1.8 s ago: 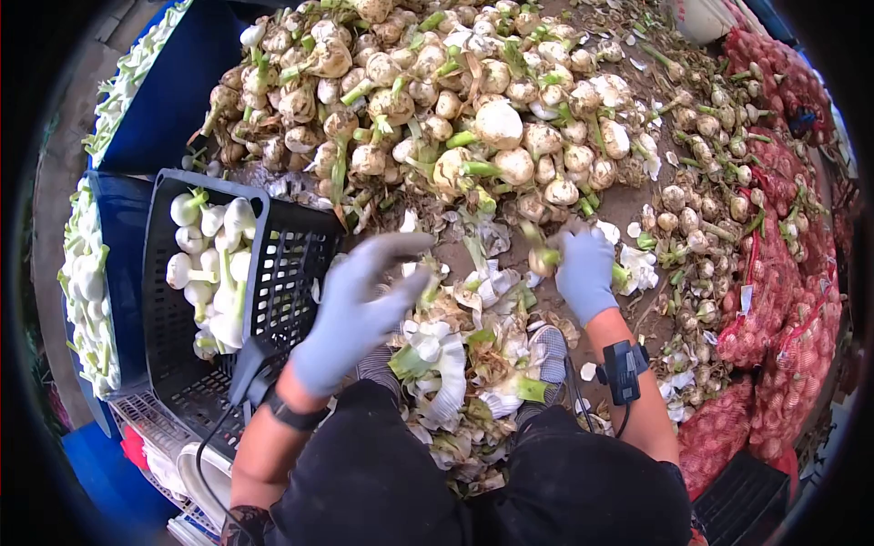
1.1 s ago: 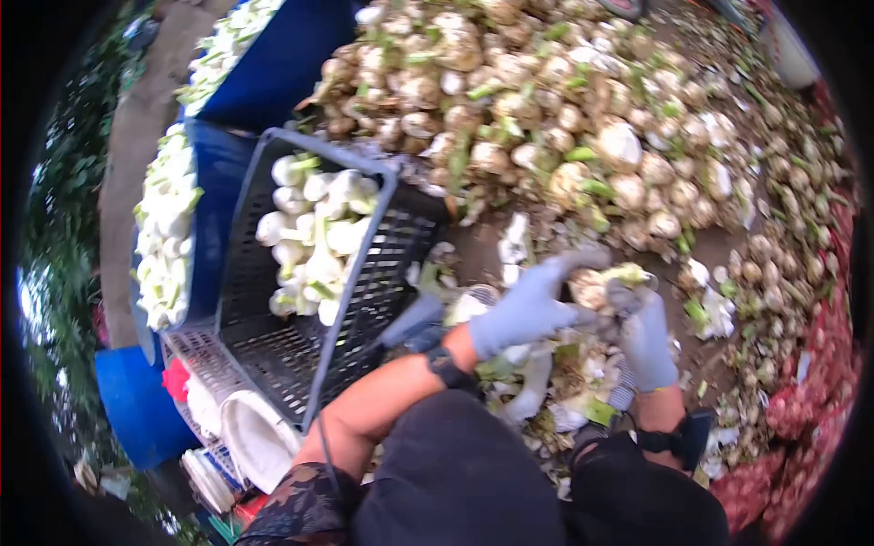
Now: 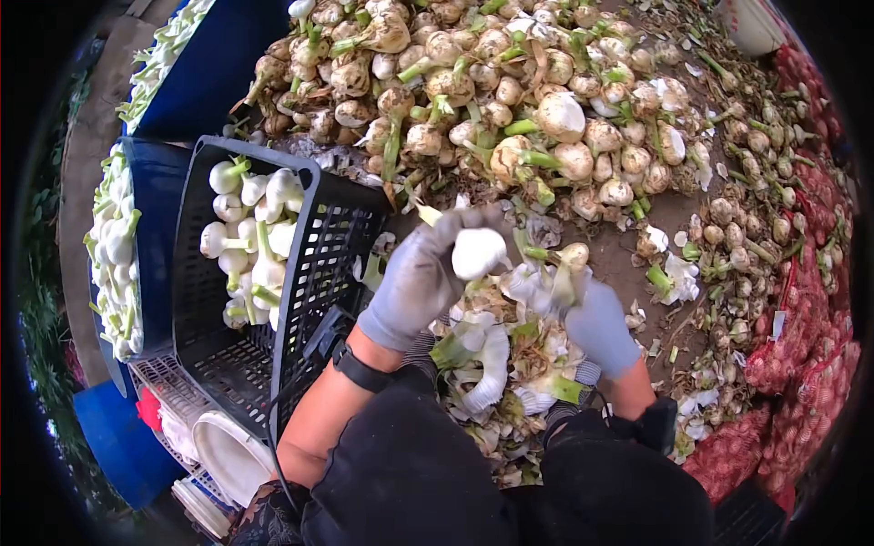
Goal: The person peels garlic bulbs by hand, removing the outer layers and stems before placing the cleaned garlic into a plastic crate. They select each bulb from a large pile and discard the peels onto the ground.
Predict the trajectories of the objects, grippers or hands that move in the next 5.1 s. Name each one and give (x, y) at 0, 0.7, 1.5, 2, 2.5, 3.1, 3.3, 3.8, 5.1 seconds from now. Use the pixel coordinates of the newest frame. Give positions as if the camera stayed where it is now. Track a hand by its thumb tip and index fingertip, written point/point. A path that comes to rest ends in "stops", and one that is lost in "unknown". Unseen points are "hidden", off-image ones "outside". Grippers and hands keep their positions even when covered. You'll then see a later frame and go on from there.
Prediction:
garlic bulb with brown spot: hidden (305, 238) (390, 244) (479, 276) (204, 232) hidden hidden hidden hidden
small garlic bulb: (574, 255) (574, 255) (574, 255) (574, 255) (574, 255) (548, 274) (535, 275) (520, 269) hidden
left hand: (456, 226)/(483, 222) (196, 256)/(194, 253) (377, 296)/(338, 210) (490, 310)/(479, 238) (199, 257)/(163, 221) (555, 304)/(571, 247) (546, 304)/(558, 248) (531, 258)/(544, 234) (184, 237)/(172, 210)
right hand: (555, 316)/(549, 304) (542, 327)/(523, 300) (464, 290)/(430, 221) (554, 252)/(536, 215) (565, 307)/(566, 295) (581, 266)/(568, 265) (569, 265)/(552, 266) (563, 269)/(559, 256) (509, 349)/(497, 320)

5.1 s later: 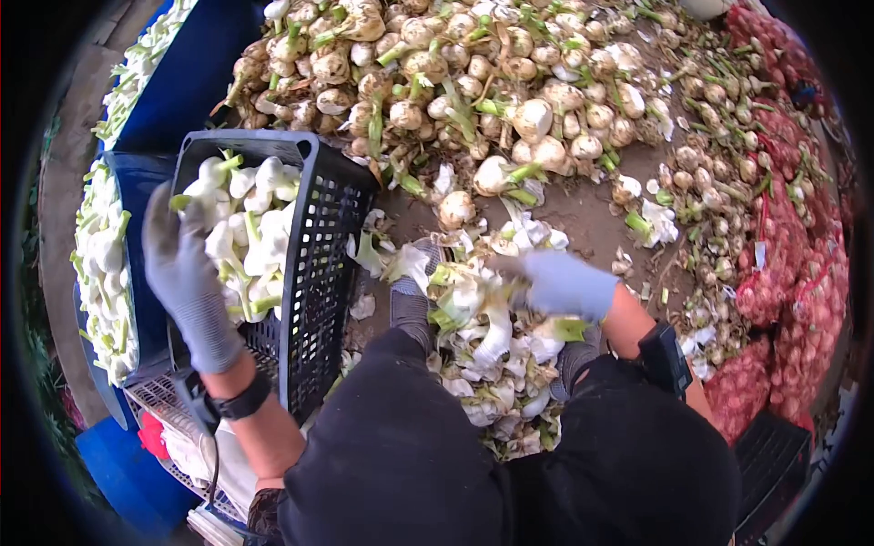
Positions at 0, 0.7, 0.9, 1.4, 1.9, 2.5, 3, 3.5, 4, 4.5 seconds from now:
left hand: (190, 204)/(176, 183) (266, 258)/(262, 231) (261, 262)/(260, 234) (357, 262)/(357, 231) (480, 256)/(480, 244) (504, 212)/(503, 193) (529, 239)/(535, 175) (532, 234)/(523, 195) (538, 241)/(525, 190) (508, 185)/(532, 208)
right hand: (513, 288)/(497, 264) (455, 294)/(462, 252) (470, 337)/(474, 309) (561, 402)/(559, 388) (519, 186)/(503, 153) (525, 225)/(512, 204) (543, 221)/(532, 213) (540, 217)/(529, 236) (542, 207)/(527, 218) (537, 220)/(533, 220)

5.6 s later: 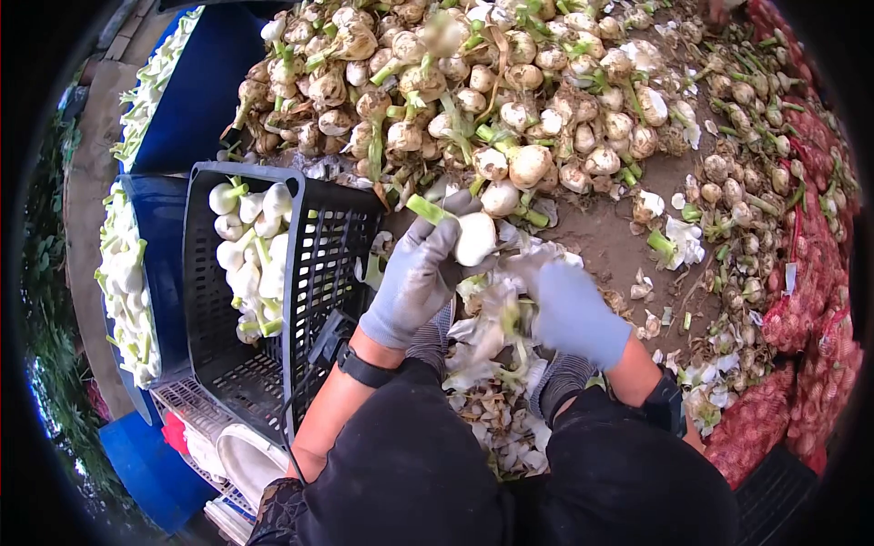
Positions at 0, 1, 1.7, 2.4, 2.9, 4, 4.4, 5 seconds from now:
garlic bulb with green stem: (472, 239) (497, 251) (481, 244) (473, 252) (373, 248) hidden hidden hidden
garlic bulb with green stem: (463, 228) (463, 228) (463, 228) (463, 228) (463, 228) (463, 228) (449, 240) (503, 235)
left hand: (444, 219)/(471, 199) (508, 277)/(508, 224) (473, 230)/(472, 210) (445, 239)/(466, 219) (331, 257)/(335, 224) (438, 228)/(437, 222) (451, 269)/(434, 205) (515, 267)/(502, 201)
right hand: (517, 329)/(494, 301) (522, 245)/(510, 258) (508, 265)/(502, 250) (521, 312)/(518, 283) (537, 277)/(535, 269) (503, 281)/(481, 220) (474, 228)/(463, 217) (535, 236)/(519, 261)

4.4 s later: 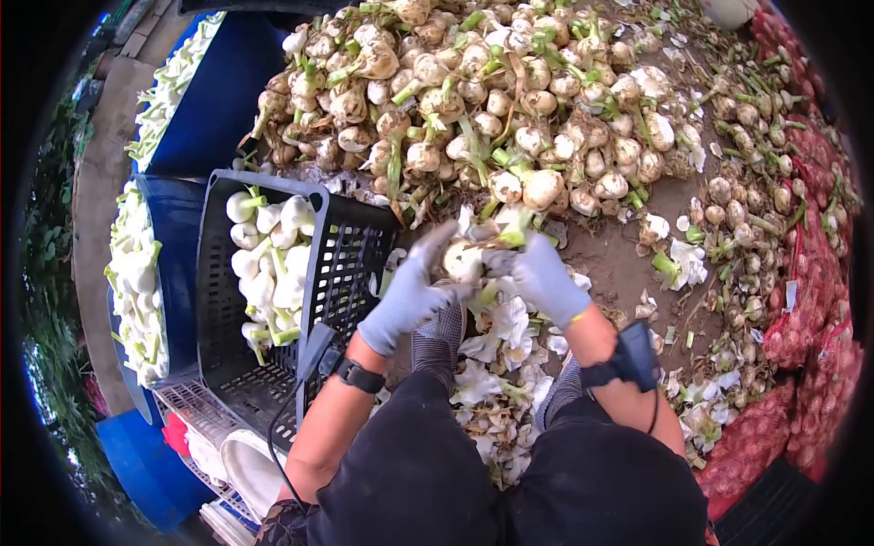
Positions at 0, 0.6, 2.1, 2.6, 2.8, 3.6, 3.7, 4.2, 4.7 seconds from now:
garlic bulb with green stem: (464, 259) (520, 257) (415, 236) (469, 244) (397, 254) hidden hidden hidden hidden
garlic bulb with green stem: (512, 218) (512, 218) (512, 218) (512, 218) (512, 218) (513, 218) (503, 226) (524, 274) (508, 259)
left hand: (466, 287)/(452, 226) (529, 288)/(517, 224) (358, 204)/(403, 186) (416, 214)/(477, 222) (334, 241)/(387, 228) (514, 224)/(494, 209) (508, 224)/(498, 226) (530, 307)/(531, 236) (501, 256)/(525, 242)
right hand: (489, 249)/(479, 237) (548, 258)/(532, 281) (556, 381)/(547, 374) (513, 251)/(509, 213) (564, 221)/(554, 218) (555, 259)/(555, 229) (556, 264)/(560, 233) (557, 253)/(544, 265) (546, 258)/(540, 246)

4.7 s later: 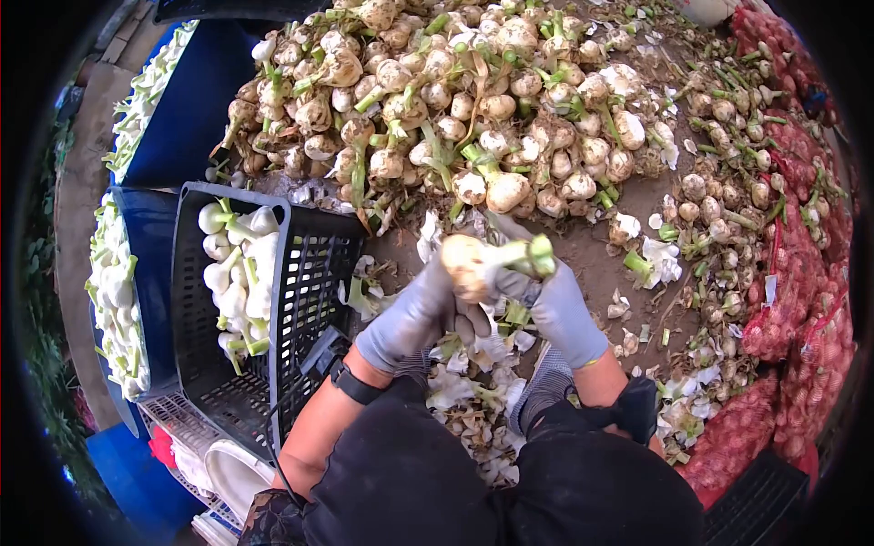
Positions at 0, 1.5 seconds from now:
garlic bulb with green stem: (467, 266) (373, 251)
left hand: (457, 265)/(485, 248) (339, 231)/(375, 216)
right hand: (506, 264)/(500, 252) (562, 357)/(535, 350)

